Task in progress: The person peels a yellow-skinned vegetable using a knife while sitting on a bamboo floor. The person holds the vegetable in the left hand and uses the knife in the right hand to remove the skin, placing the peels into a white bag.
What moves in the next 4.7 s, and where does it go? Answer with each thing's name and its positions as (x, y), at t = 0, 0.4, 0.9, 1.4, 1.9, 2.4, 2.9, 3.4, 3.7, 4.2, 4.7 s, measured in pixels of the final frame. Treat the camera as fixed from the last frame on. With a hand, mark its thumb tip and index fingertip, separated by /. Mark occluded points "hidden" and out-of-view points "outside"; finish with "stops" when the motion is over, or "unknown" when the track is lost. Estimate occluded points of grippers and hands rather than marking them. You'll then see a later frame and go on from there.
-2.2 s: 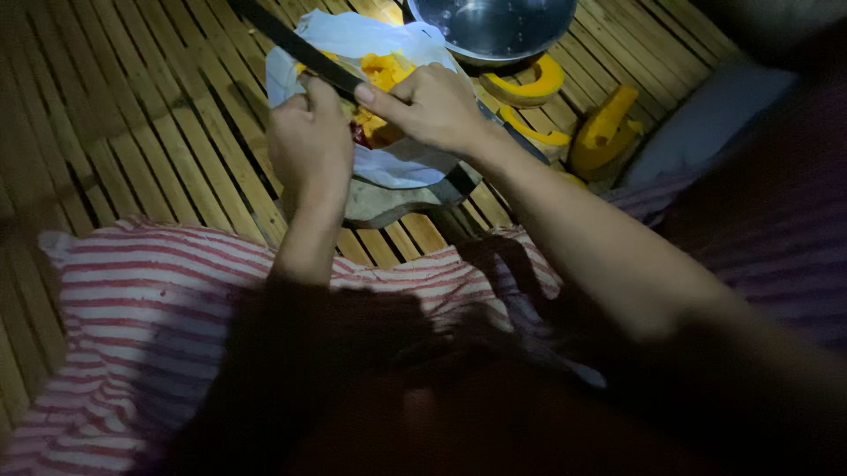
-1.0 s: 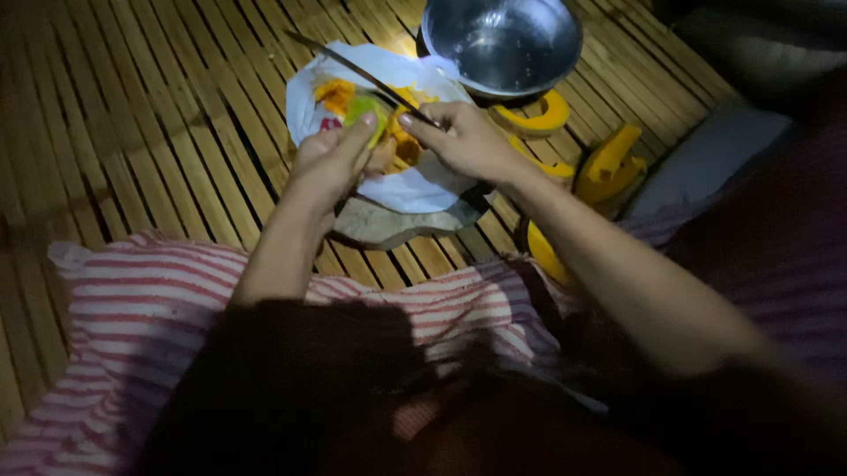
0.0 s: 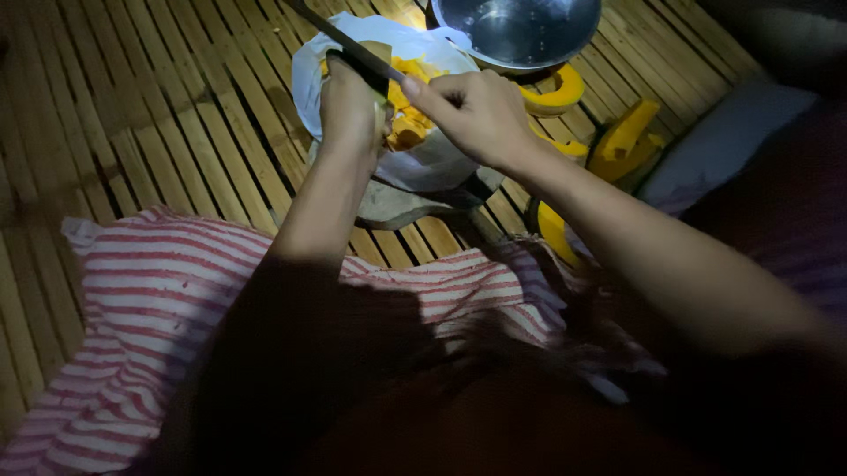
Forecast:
long dark-bladed knife: (351, 46) (354, 64) (336, 59) (324, 72) (330, 63) (337, 54) (333, 75) (377, 39) (358, 46) (380, 35) (435, 47)
partly peeled green-yellow squash wedge: (375, 77) (377, 67) (375, 82) (374, 96) (374, 91) (373, 78) (373, 79) (401, 100) (385, 98) (371, 60) (356, 60)
left hand: (330, 46)/(376, 68) (369, 68)/(386, 96) (337, 71)/(382, 105) (351, 80)/(376, 96) (336, 70)/(381, 113) (405, 112)/(378, 98) (400, 128)/(374, 117) (430, 140)/(383, 97) (419, 130)/(368, 103) (399, 108)/(370, 87) (403, 97)/(328, 70)
right hand: (409, 89)/(444, 124) (410, 116)/(435, 130) (379, 105)/(421, 122) (400, 121)/(447, 123) (406, 70)/(459, 117) (416, 94)/(452, 121) (407, 124)/(442, 127) (438, 73)/(478, 115) (424, 86)/(458, 119) (376, 104)/(437, 119) (411, 106)/(461, 110)

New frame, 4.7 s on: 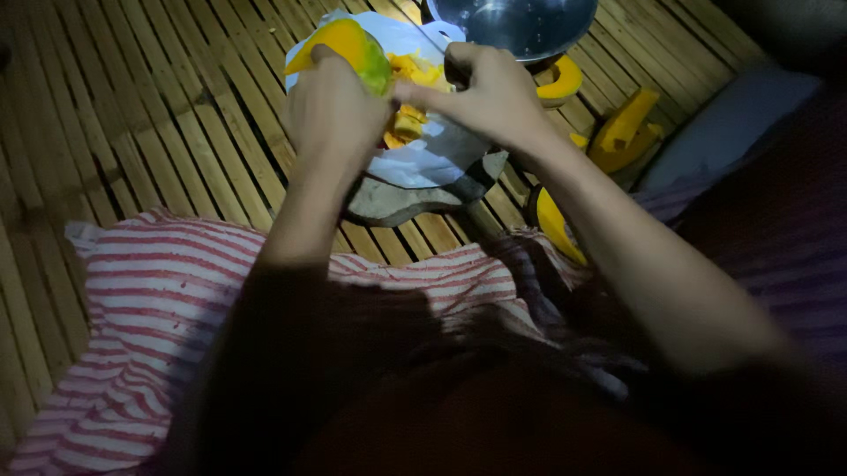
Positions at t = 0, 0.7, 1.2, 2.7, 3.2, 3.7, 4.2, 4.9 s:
long dark-bladed knife: (426, 36) (327, 34) (342, 41) (324, 38) (321, 49) (329, 63) (331, 55) (347, 33)
partly peeled green-yellow squash wedge: (347, 53) (358, 36) (371, 55) (355, 80) (350, 98) (356, 106) (359, 102) (364, 96)
left hand: (396, 89)/(319, 64) (327, 50)/(336, 63) (349, 63)/(355, 86) (340, 84)/(353, 107) (315, 76)/(334, 105) (320, 84)/(349, 119) (319, 80)/(348, 116) (343, 68)/(371, 118)
right hand: (403, 98)/(456, 100) (391, 88)/(444, 116) (383, 83)/(439, 109) (365, 79)/(412, 129) (371, 87)/(428, 133) (413, 106)/(439, 118) (415, 107)/(438, 125) (404, 74)/(443, 120)

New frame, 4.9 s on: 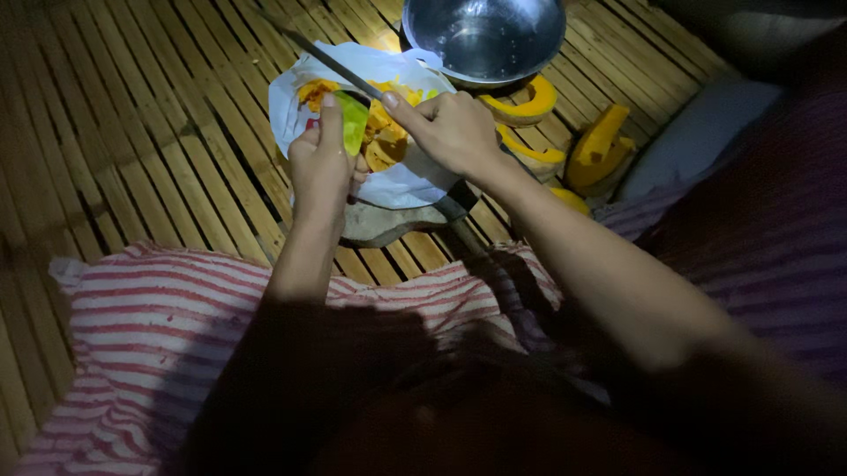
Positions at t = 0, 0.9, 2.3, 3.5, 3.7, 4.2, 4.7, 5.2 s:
long dark-bladed knife: (333, 65) (311, 102) (312, 80) (325, 88) (334, 81) (321, 60) (349, 58) (372, 57)
partly peeled green-yellow squash wedge: (351, 122) (343, 104) (342, 121) (343, 102) (341, 108) (344, 115) (367, 106) (354, 94)
left hand: (330, 97)/(358, 142) (319, 94)/(340, 106) (297, 106)/(336, 120) (306, 84)/(351, 109) (318, 85)/(355, 118) (311, 84)/(347, 123) (337, 92)/(362, 113) (384, 97)/(359, 98)
right hand: (388, 101)/(427, 142) (378, 150)/(417, 147) (349, 116)/(368, 70) (364, 135)/(359, 70) (357, 121)/(357, 68) (329, 85)/(330, 45) (397, 44)/(417, 78) (403, 61)/(392, 34)

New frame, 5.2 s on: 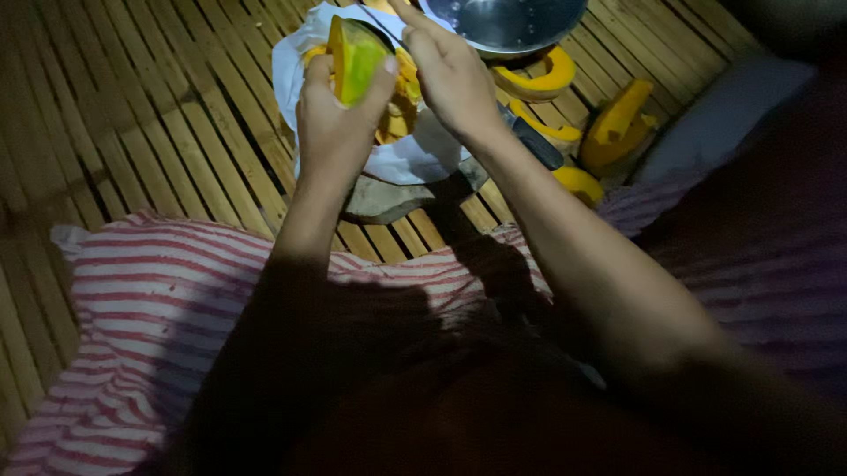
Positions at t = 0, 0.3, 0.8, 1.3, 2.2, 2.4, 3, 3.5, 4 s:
long dark-bladed knife: (377, 21) (349, 29) (308, 60) (320, 61) (298, 38) (295, 36) (316, 25) (331, 17) (335, 18)
partly peeled green-yellow squash wedge: (357, 61) (346, 74) (341, 49) (357, 57) (347, 59) (348, 62) (359, 88) (315, 66) (332, 88)
left hand: (388, 64)/(362, 65) (384, 100)/(340, 59) (355, 89)/(342, 79) (371, 106)/(340, 70) (379, 85)/(327, 55) (389, 102)/(340, 76) (405, 117)/(336, 80) (360, 81)/(293, 69) (325, 58)/(326, 75)
right hand: (409, 25)/outside (376, 45)/(374, 2) (353, 110)/(351, 20) (355, 118)/(355, 22) (343, 105)/(343, 34) (340, 99)/(334, 26) (368, 59)/(375, 59) (381, 47)/(379, 54) (375, 40)/(372, 4)

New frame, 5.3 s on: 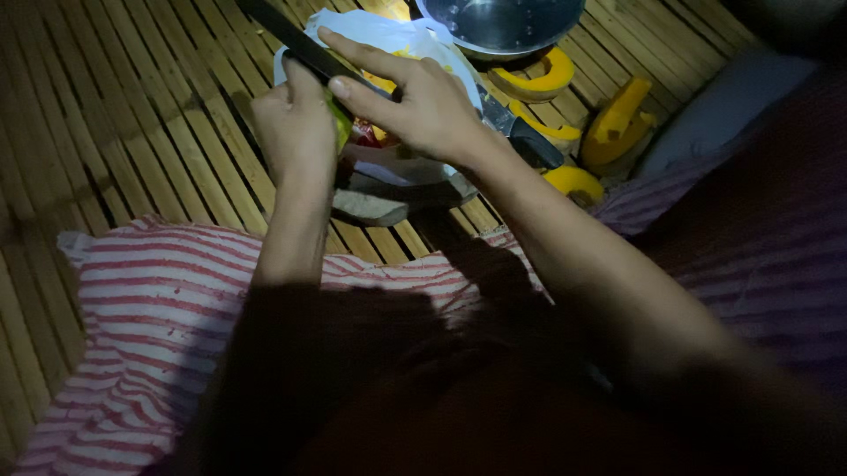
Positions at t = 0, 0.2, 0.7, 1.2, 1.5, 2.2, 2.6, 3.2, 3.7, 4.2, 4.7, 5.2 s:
long dark-bladed knife: (307, 50) (296, 32) (279, 36) (336, 23) (360, 18) (364, 39) (384, 70) (379, 71) (389, 41) (354, 45) (310, 51) (316, 49)
partly peeled green-yellow squash wedge: (337, 116) (335, 111) (328, 123) (312, 85) (306, 89) (338, 106) (329, 116) (354, 144) (365, 158) (327, 98) (324, 86) (327, 102)
left hand: (290, 50)/(322, 114) (291, 49)/(320, 104) (285, 61)/(315, 112) (264, 79)/(323, 84) (256, 60)/(314, 77) (303, 70)/(350, 88) (300, 89)/(325, 97) (327, 104)/(360, 133) (347, 117)/(359, 155) (289, 48)/(340, 58) (293, 31)/(319, 52) (280, 26)/(321, 50)
right hand: (340, 95)/(329, 33) (331, 81)/(325, 23) (299, 81)/(312, 27) (352, 1)/(368, 21) (386, 22)/(406, 58) (402, 41)/outside (401, 146)/(419, 49) (398, 151)/(405, 54) (412, 81)/outside (384, 30)/(385, 53) (357, 103)/(347, 7) (360, 97)/(350, 22)

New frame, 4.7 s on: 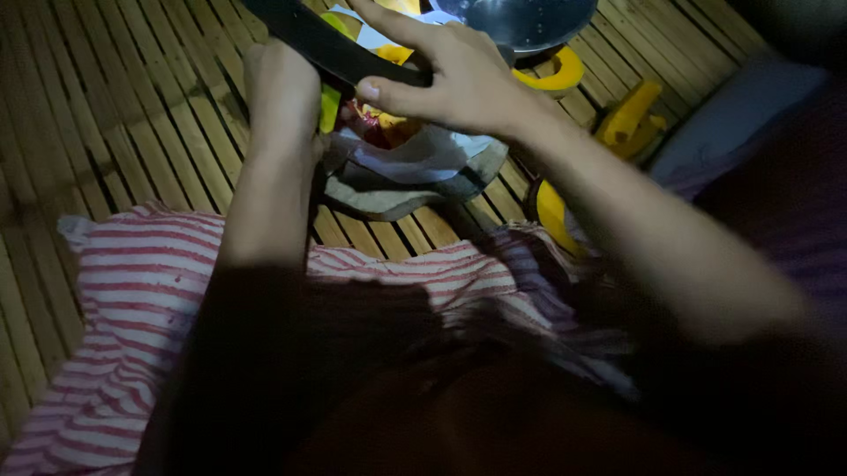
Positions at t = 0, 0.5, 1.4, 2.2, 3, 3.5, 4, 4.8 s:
long dark-bladed knife: (318, 42) (324, 41) (330, 51) (339, 42) (343, 52) (335, 31) (334, 40) (315, 32)
partly peeled green-yellow squash wedge: (331, 79) (334, 96) (350, 86) (355, 97) (355, 103) (363, 103) (351, 87) (346, 99)
left hand: (301, 22)/(327, 44) (288, 16)/(328, 42) (336, 31)/(352, 48) (308, 25)/(340, 43) (318, 34)/(345, 57) (317, 52)/(342, 112) (294, 49)/(330, 109) (294, 68)/(330, 124)
right hand: (365, 98)/outside (368, 91)/(359, 14) (393, 106)/(375, 16) (366, 88)/(364, 20) (376, 87)/(357, 28) (360, 60)/(348, 41) (373, 83)/(354, 3) (358, 79)/(350, 16)

